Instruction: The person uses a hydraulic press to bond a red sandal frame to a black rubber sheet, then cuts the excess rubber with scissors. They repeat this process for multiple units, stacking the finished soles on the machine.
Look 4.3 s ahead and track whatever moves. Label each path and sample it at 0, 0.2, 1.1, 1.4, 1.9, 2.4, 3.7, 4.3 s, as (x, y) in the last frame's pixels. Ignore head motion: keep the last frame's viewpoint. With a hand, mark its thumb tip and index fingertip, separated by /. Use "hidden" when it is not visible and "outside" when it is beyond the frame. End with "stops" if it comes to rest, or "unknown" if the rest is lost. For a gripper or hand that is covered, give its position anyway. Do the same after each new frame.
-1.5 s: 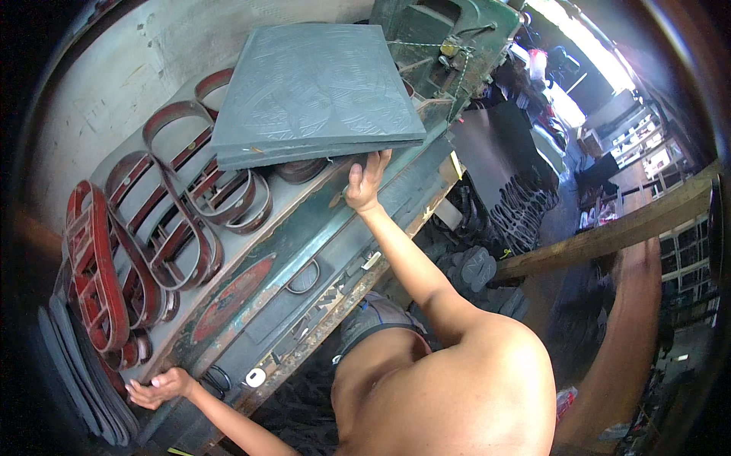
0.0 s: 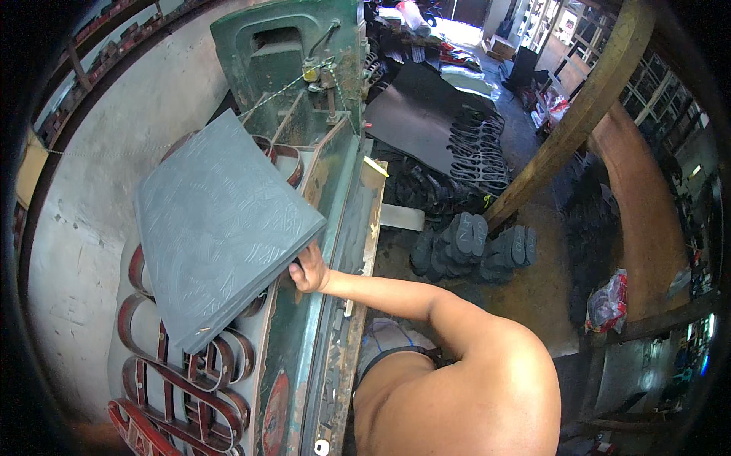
dark grey rubber sheet: hidden hidden hidden hidden hidden hidden (364, 422) (376, 356)
grey sliding press table: (346, 313) (346, 313) (337, 324) (333, 380) (326, 378) (310, 376) outside outside
left hand: outside outside outside (336, 452)/(323, 453) (316, 449)/(310, 450) (311, 450)/(304, 452) outside/(376, 444) outside/(384, 447)
right hand: (289, 268)/(287, 236) (287, 269)/(283, 239) (359, 362)/(341, 346) (360, 353)/(342, 341) (350, 351)/(331, 337) (345, 353)/(325, 341) (437, 376)/(389, 354) (447, 279)/(415, 283)

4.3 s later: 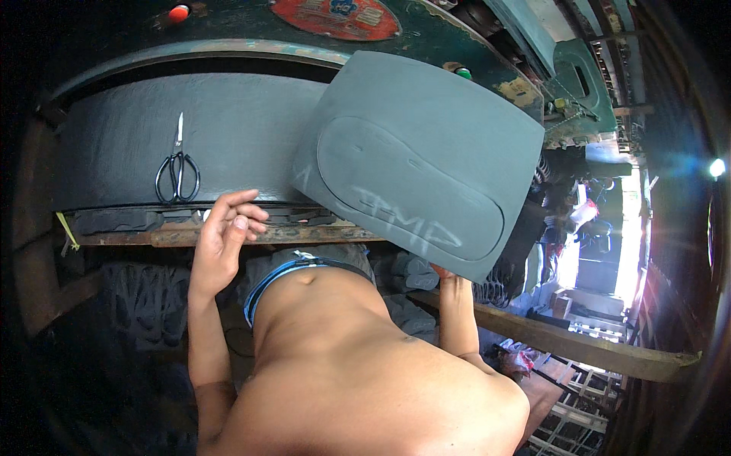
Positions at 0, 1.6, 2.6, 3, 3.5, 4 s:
dark grey rubber sheet: (417, 160) (240, 106) stops
left hand: (245, 216)/(256, 194) (159, 14)/(134, 8) unknown
right hand: (480, 234)/(456, 208) (477, 62)/(510, 66) (465, 70)/(497, 71) (461, 68)/(491, 69) (461, 73)/(494, 72) (449, 78)/(487, 78)

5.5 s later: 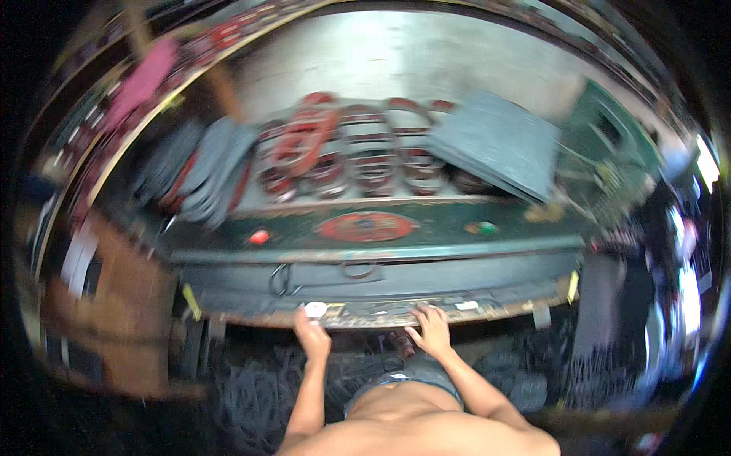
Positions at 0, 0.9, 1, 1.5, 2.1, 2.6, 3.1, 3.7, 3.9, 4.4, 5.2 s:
red sole-shaped cutting die: (359, 270) (359, 270) (359, 270) (359, 270) (359, 270) (359, 231) (354, 246) (362, 247) (362, 245) (374, 242) (426, 243)
dark grey rubber sheet: (337, 276) (337, 276) (337, 276) (337, 276) (337, 276) (337, 276) (324, 251) (322, 257) (336, 241) (340, 226) (352, 216)
grey sliding press table: (377, 294) (417, 255) (417, 245) (390, 236) (388, 256) (370, 253) stops
left hand: (315, 323)/(305, 308) (331, 290)/(325, 285) (336, 285)/(330, 277) (334, 272)/(329, 266) (336, 284)/(331, 279) (346, 289)/(355, 291) (347, 288)/(352, 288) (356, 289)/(361, 283) (385, 289)/(372, 276) (370, 290)/(366, 280) (325, 271)/(324, 273)
right hand: (407, 329)/(412, 308) (408, 305)/(415, 286) (409, 301)/(419, 283) (409, 285)/(418, 263) (417, 295)/(425, 276) (371, 283)/(361, 241) (360, 297)/(360, 257) (374, 288)/(378, 249) (373, 279)/(374, 243) (378, 272)/(373, 239) (437, 270)/(446, 259)

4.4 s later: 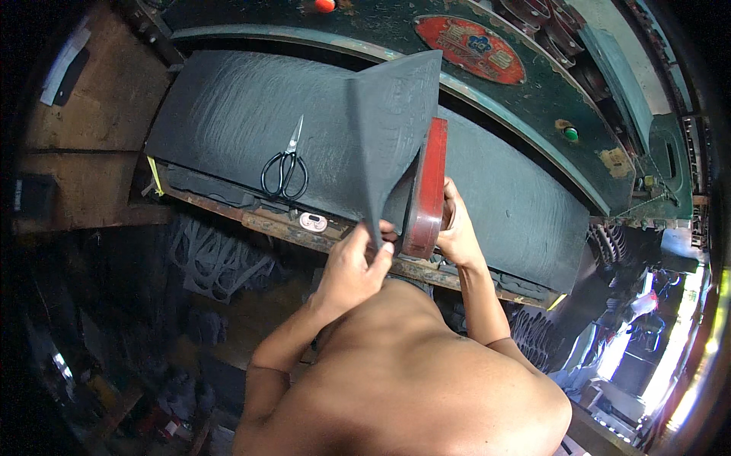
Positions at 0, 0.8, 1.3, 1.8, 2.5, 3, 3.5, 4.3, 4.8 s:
red sole-shaped cutting die: (427, 188) (494, 238) (508, 240) (501, 239) stops
dark grey rubber sheet: (392, 137) (410, 130) (390, 163) (386, 174) stops
grey rubber sole cutout: hidden hidden (409, 189) (407, 203) stops
black-handled scissors: (287, 164) (287, 164) (287, 164) (289, 161) (344, 277) (334, 285) (330, 281) (353, 270) (358, 269)
left hand: (384, 249)/(385, 230) (334, 191)/(329, 189) (351, 232)/(350, 246) (286, 175)/(278, 163) (333, 289)/(341, 267) (318, 291)/(322, 280) (316, 282)/(321, 275) (342, 276)/(343, 269) (348, 277)/(350, 274)
right hand: (409, 231)/(423, 178) (487, 279)/(497, 265) (486, 250)/(499, 241) (375, 226)/(375, 186) (372, 228)/(370, 208) (364, 222)/(367, 206) stops

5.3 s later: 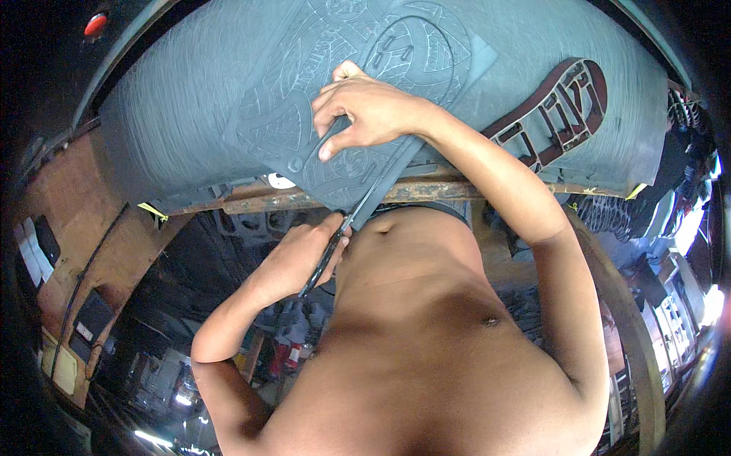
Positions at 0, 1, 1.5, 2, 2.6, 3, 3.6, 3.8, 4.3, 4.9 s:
grey rubber sole cutout: (379, 112) (387, 107) (387, 102) (392, 93) (363, 41) outside (389, 103) (403, 98) (471, 138) (507, 75)
black-handled scissors: (335, 243) (334, 238) (333, 238) (330, 230) (374, 169) (287, 165) (247, 147) stops
left hand: (343, 238)/(343, 234) (338, 232)/(346, 214) (344, 226)/(352, 211) (346, 218)/(354, 200) (366, 184)/(361, 168) (306, 165)/(288, 144) (363, 158)/(335, 143) (372, 152)/(349, 140) (425, 199)/(428, 147) (407, 118)/(388, 113)
right hand: (328, 166)/(331, 143) (323, 157)/(327, 138) (325, 159)/(330, 139) (318, 141)/(325, 128) outside/(299, 32) outside (448, 38)/(480, 12) (441, 26)/(469, 8) (479, 7)/(443, 14) (526, 65)/(516, 32)

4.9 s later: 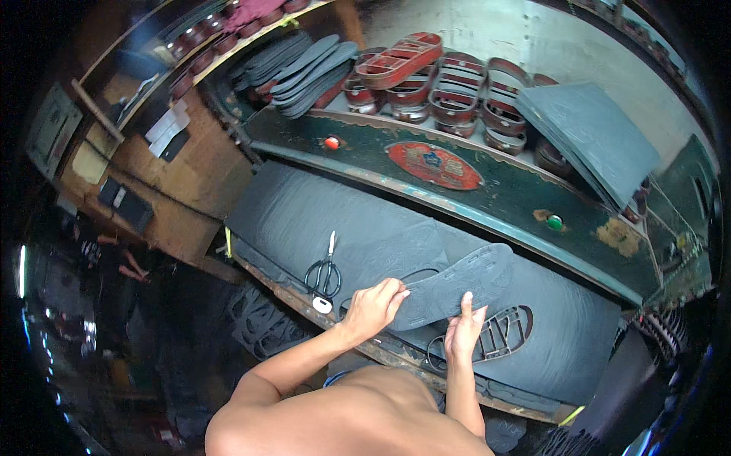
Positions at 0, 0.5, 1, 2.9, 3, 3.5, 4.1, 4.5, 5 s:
dark grey rubber sheet: (391, 262) (391, 262) (391, 262) (401, 276) (396, 285) (378, 290) (387, 305) (396, 312) (376, 322)
grey rubber sole cutout: (449, 290) (424, 278) (427, 289) (485, 98) (485, 98) (485, 98) hidden hidden hidden
black-handled scissors: (324, 270) (324, 270) (324, 270) (324, 270) (324, 270) (320, 254) (298, 270) (324, 302) (351, 294)
left hand: (404, 296)/(398, 291) (374, 311)/(369, 310) (388, 320)/(379, 318) (418, 132)/(415, 120) (360, 206)/(358, 192) (330, 272)/(327, 261) (308, 274)/(311, 269) (342, 303)/(352, 301) (365, 297)/(370, 296)
right hand: (468, 294)/(477, 282) (392, 317)/(421, 309) (401, 331)/(424, 328) (389, 334)/(392, 318) (372, 337)/(376, 322) (346, 341)/(348, 326) (414, 362)/(403, 353) (416, 270)/(435, 256) (390, 277)/(402, 267)

